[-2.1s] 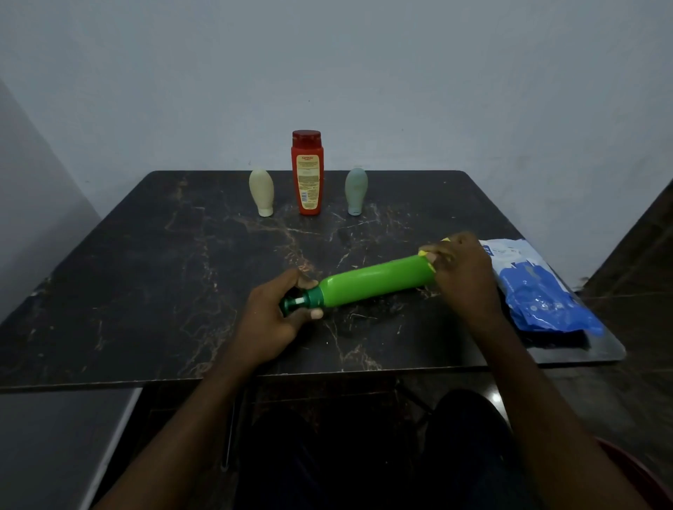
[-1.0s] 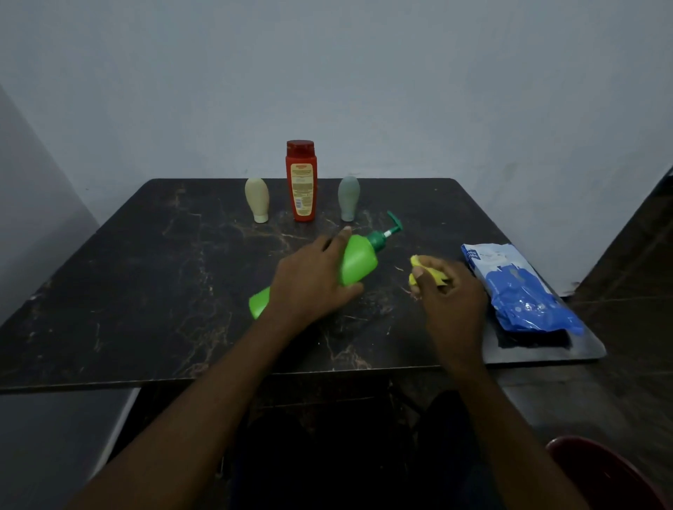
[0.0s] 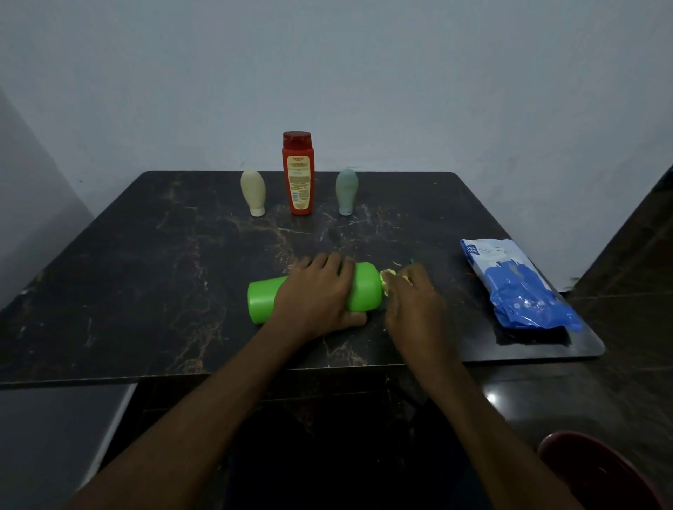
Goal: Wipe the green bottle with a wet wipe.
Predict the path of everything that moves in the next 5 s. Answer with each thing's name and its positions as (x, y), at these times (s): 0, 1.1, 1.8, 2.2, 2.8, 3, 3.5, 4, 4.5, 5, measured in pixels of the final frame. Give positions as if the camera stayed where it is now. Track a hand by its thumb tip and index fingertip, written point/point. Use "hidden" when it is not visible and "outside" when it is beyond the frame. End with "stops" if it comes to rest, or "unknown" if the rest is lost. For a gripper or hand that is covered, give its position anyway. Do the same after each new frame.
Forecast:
green pump bottle: (322, 292) (323, 290) (324, 288) (328, 289) (325, 288) (323, 285) (313, 274) (297, 264) (288, 263) (288, 262)
yellow wet wipe: (391, 279) (393, 279) (427, 267) (395, 269) (404, 280) (403, 288) (413, 273) (365, 223) (365, 248) (368, 236)
left hand: (364, 313)/(344, 261) (363, 311)/(341, 255) (362, 310)/(343, 255) (374, 312)/(347, 257) (376, 305)/(344, 254) (370, 303)/(340, 251) (352, 280)/(321, 235) (328, 272)/(308, 231) (322, 274)/(302, 230) (322, 270)/(302, 228)
right hand: (391, 291)/(385, 282) (395, 293)/(392, 292) (431, 267)/(432, 270) (398, 275)/(386, 270) (412, 287)/(397, 274) (405, 293)/(397, 282) (425, 278)/(412, 266) (377, 233)/(364, 209) (373, 249)/(363, 233) (365, 237)/(363, 225)

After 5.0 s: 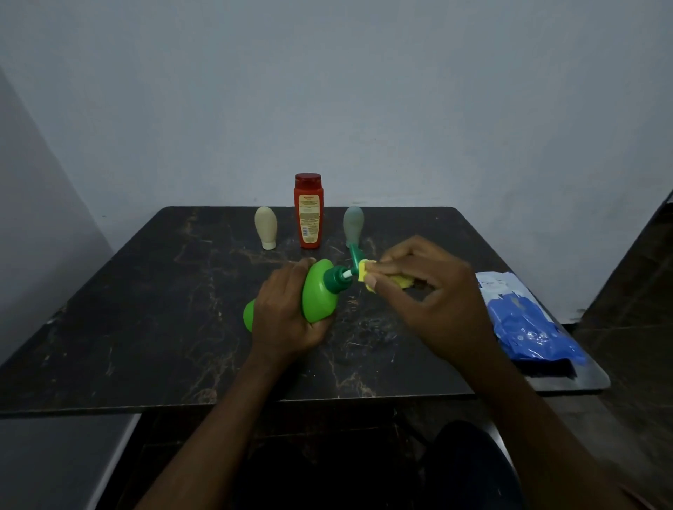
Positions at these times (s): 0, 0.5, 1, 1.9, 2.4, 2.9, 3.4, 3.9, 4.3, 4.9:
green pump bottle: (300, 297) (276, 271) (321, 305) (321, 315) (326, 317) (325, 315) (326, 317) (325, 309) (330, 304) (392, 230)
yellow wet wipe: (375, 274) (398, 291) (387, 318) (385, 336) (394, 326) (386, 334) (363, 330) (387, 339) (402, 335) (438, 279)
left hand: (332, 305)/(313, 265) (300, 264)/(284, 251) (278, 277)/(313, 279) (284, 288)/(315, 288) (289, 289)/(322, 290) (289, 282)/(319, 283) (291, 285)/(321, 288) (288, 278)/(319, 279) (296, 272)/(329, 274) (399, 196)/(395, 198)
right hand: (373, 276)/(371, 264) (398, 287)/(396, 280) (381, 323)/(381, 307) (387, 337)/(384, 335) (391, 324)/(393, 318) (381, 333)/(379, 328) (378, 324)/(364, 320) (390, 332)/(386, 328) (399, 327)/(397, 326) (441, 275)/(436, 269)

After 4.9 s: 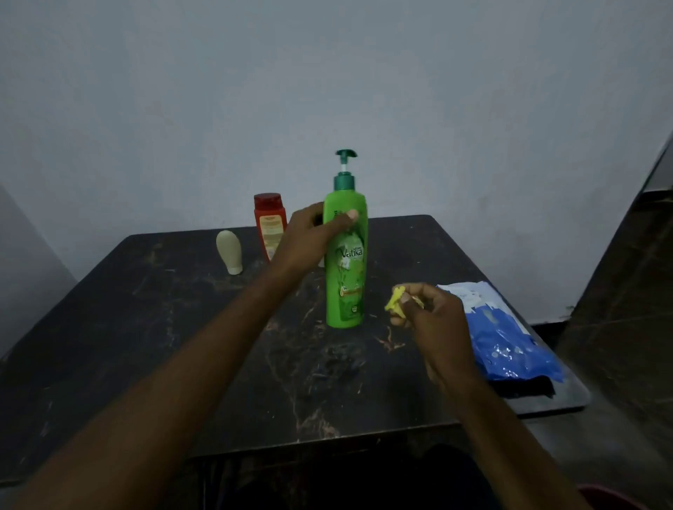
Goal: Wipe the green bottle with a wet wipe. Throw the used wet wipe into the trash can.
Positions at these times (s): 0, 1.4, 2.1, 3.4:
green pump bottle: (346, 252) (371, 217) (386, 212) hidden
yellow wet wipe: (400, 301) (388, 242) (492, 226) outside
left hand: (351, 216)/(350, 217) (371, 211)/(359, 188) (477, 230)/(482, 224) outside
right hand: (403, 296)/(396, 290) (386, 238)/(384, 240) (488, 229)/(496, 219) outside

